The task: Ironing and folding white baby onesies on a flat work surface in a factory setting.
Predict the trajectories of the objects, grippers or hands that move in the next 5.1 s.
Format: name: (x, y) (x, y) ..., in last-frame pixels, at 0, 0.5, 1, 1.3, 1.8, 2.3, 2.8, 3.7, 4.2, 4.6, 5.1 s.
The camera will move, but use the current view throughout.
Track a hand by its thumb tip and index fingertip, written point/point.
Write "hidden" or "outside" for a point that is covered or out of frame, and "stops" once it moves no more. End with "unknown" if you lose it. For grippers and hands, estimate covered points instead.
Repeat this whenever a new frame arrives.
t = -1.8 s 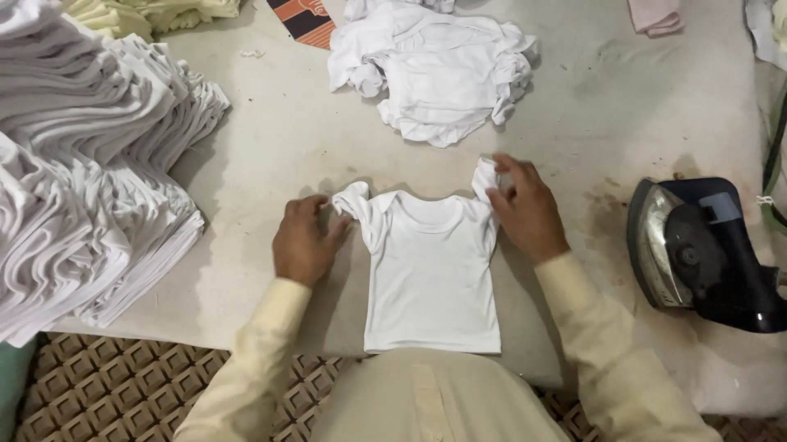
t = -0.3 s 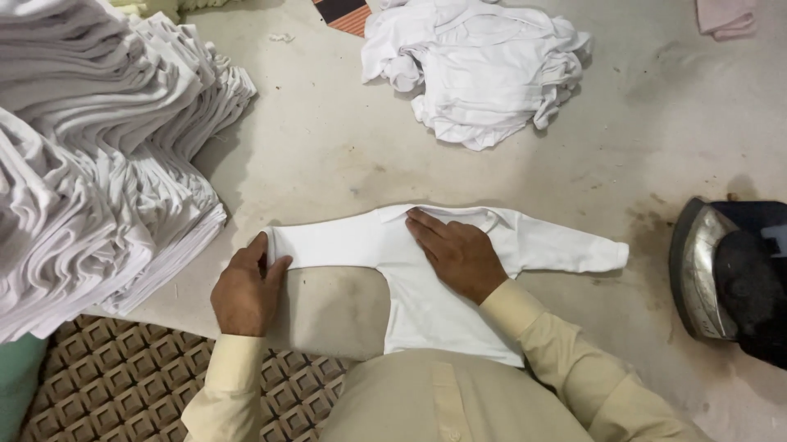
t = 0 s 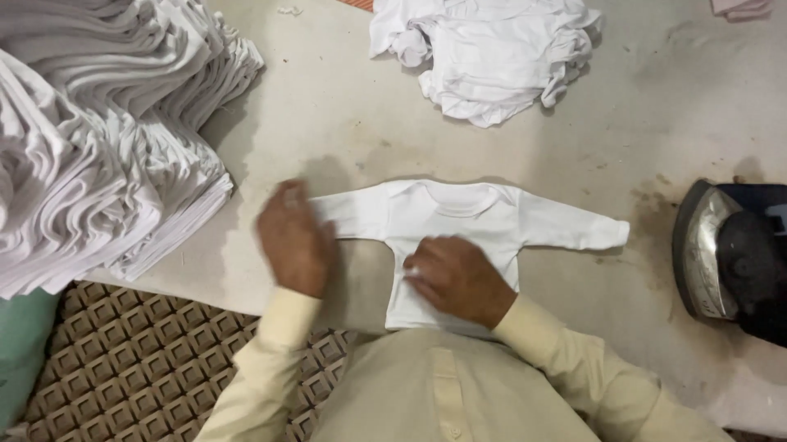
white long-sleeved baby shirt: (453, 246) (455, 258) (453, 260) (455, 258) (452, 255) (452, 254) (455, 247) (451, 250) (440, 258) (442, 252) (449, 259)
black and silver steam iron: (742, 258) (742, 258) (742, 258) (742, 258) (742, 258) (742, 258) (742, 258) (672, 254) (530, 219) (516, 201) (521, 216)
left hand: (330, 222)/(300, 181) (449, 311)/(445, 248) (471, 220)/(482, 210) (481, 214)/(494, 196) (478, 195)/(470, 195) (478, 189)/(477, 183) (533, 235)/(517, 191) (526, 237)/(515, 186) (515, 335)/(515, 344) (498, 338)/(512, 337) (474, 346)/(475, 329)
right hand: (406, 281)/(410, 270) (428, 347)/(424, 328) (597, 240)/(641, 214) (620, 224)/(635, 210) (623, 223)/(631, 196) (623, 230)/(619, 207) (554, 224)/(562, 197) (672, 248)/(676, 210) (499, 188)/(509, 172) (486, 155)/(502, 147) (496, 173)/(505, 150)

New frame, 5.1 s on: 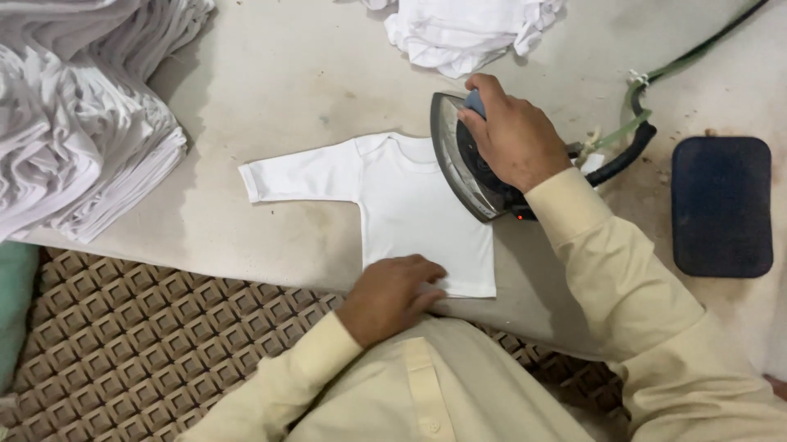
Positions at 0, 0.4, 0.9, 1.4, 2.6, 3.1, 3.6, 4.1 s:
black and silver steam iron: (489, 162) (434, 167) (420, 156) (413, 160) (415, 189) (446, 284) (507, 192) (664, 279)
left hand: (441, 294)/(443, 278) (242, 183)/(233, 183) (255, 180)/(256, 184) (247, 185)/(241, 167) (198, 181)/(193, 176) (199, 183)/(196, 178) (435, 258)/(411, 201) (436, 258)/(417, 201)
right hand: (463, 116)/(473, 91) (400, 152)/(389, 125) (382, 150)/(369, 121) (373, 164)/(361, 139) (363, 143)/(374, 124) (402, 317)/(386, 287) (491, 141)/(508, 124) (709, 210)/(697, 209)

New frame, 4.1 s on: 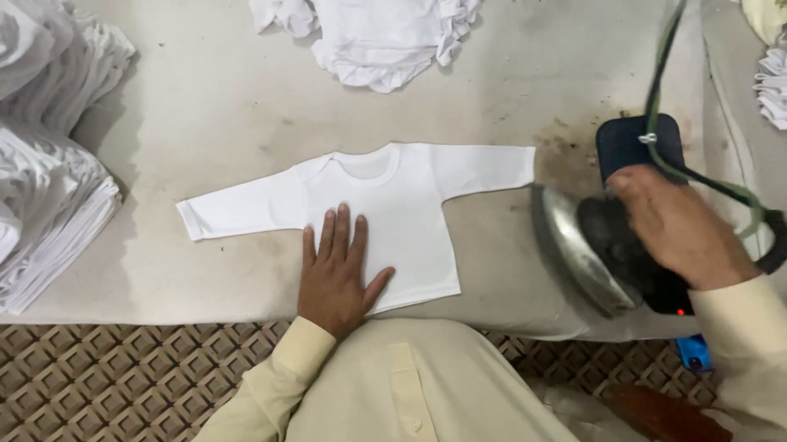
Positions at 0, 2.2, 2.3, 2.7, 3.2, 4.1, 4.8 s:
white long-sleeved baby shirt: (379, 223) outside outside hidden hidden hidden hidden
white long-sleeved baby shirt: hidden hidden hidden outside outside (317, 345) (325, 389)
black and silver steam iron: (609, 252) hidden (651, 179) stops
left hand: (391, 268)/(362, 216) outside unknown
right hand: (623, 183)/(617, 184) (23, 50)/outside (197, 169)/(162, 129) (421, 82)/(417, 72) (420, 63)/(430, 60) (414, 341)/(387, 317) (476, 355)/(463, 375)

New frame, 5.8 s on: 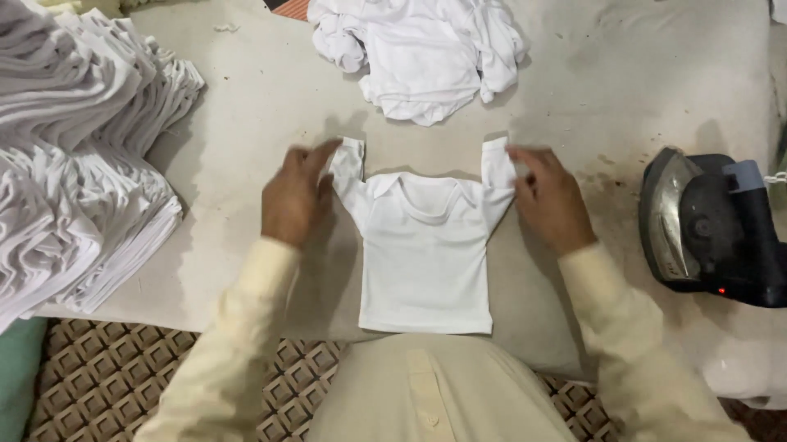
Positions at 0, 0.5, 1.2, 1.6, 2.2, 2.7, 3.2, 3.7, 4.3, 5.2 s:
white long-sleeved baby shirt: (425, 252) (414, 243) (407, 240) (408, 251) (415, 253) (425, 244) (424, 242) (424, 244) (427, 239) (415, 242)
black and silver steam iron: (707, 230) (707, 230) (707, 230) (707, 230) (707, 230) (707, 230) (707, 230) (707, 230) (707, 230) (568, 233)
left hand: (330, 185)/(339, 160) (295, 234)/(282, 234) (275, 228)/(253, 215) (296, 235)/(258, 203) (409, 321)/(397, 267) (446, 201)/(448, 184) (440, 180)/(430, 190) (444, 177)/(437, 177) (489, 220)/(474, 178) (480, 220)/(467, 173)
right hand: (511, 191)/(504, 161) (462, 220)/(458, 219) (378, 219)/(377, 205) (387, 263)/(386, 251) (447, 312)/(436, 291) (584, 194)/(612, 173) (574, 205)/(582, 177) (579, 209)/(572, 186) (494, 215)/(506, 186) (569, 212)/(569, 185)

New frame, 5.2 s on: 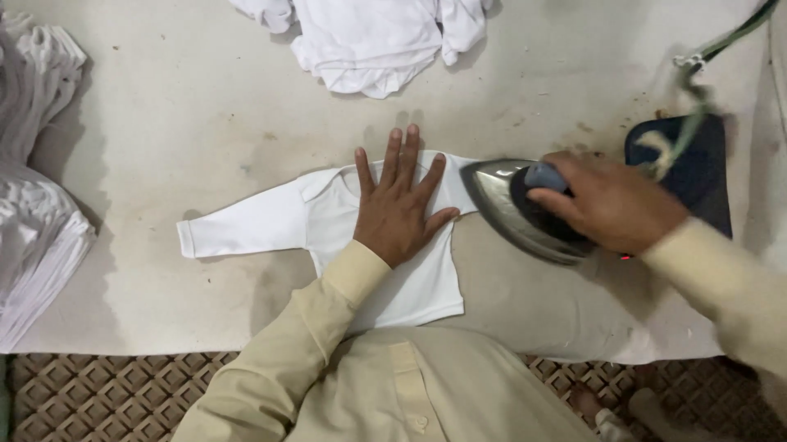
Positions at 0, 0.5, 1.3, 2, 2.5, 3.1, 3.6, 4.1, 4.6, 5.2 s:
white long-sleeved baby shirt: (381, 239) (377, 241) (362, 250) (358, 262) (358, 262) (358, 262) (376, 249) (385, 258) (386, 232) outside
black and silver steam iron: (547, 211) (434, 184) (371, 198) (229, 236) (362, 278) (367, 328) (473, 284) (591, 330) (685, 206) (685, 206)
left hand: (452, 209)/(435, 154) (358, 206)/(335, 166) (208, 237)/(204, 237) (130, 269)/(120, 258) (139, 261)/(126, 256) (145, 263)/(129, 258) (373, 279)/(346, 232) (374, 285)/(344, 238) (209, 214)/(174, 213) outside
right hand: (550, 199)/(550, 163) (399, 154)/(426, 135) (338, 201)/(336, 168) (154, 264)/(160, 229) (321, 290)/(338, 246) (329, 372)/(332, 332) (453, 269)/(482, 245) (606, 276)/(592, 270) (621, 165)/(668, 126) (322, 66)/(309, 69)

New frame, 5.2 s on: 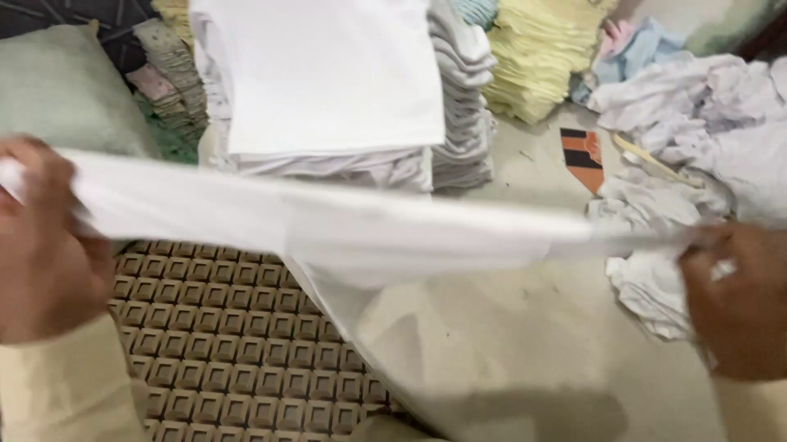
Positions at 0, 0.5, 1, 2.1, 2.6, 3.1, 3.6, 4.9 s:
white long-sleeved baby shirt: (406, 246) (344, 79) (342, 111) hidden hidden hidden hidden hidden
white long-sleeved baby shirt: hidden hidden (692, 277) (733, 302) outside outside (639, 437) (584, 431)
left hand: (94, 165)/(67, 160) (204, 51)/(224, 55) unknown
right hand: (683, 299)/(667, 292) (487, 86)/(470, 54) (584, 375)/(591, 356) (729, 364)/(741, 360) outside outside outside (700, 414)/(712, 387)

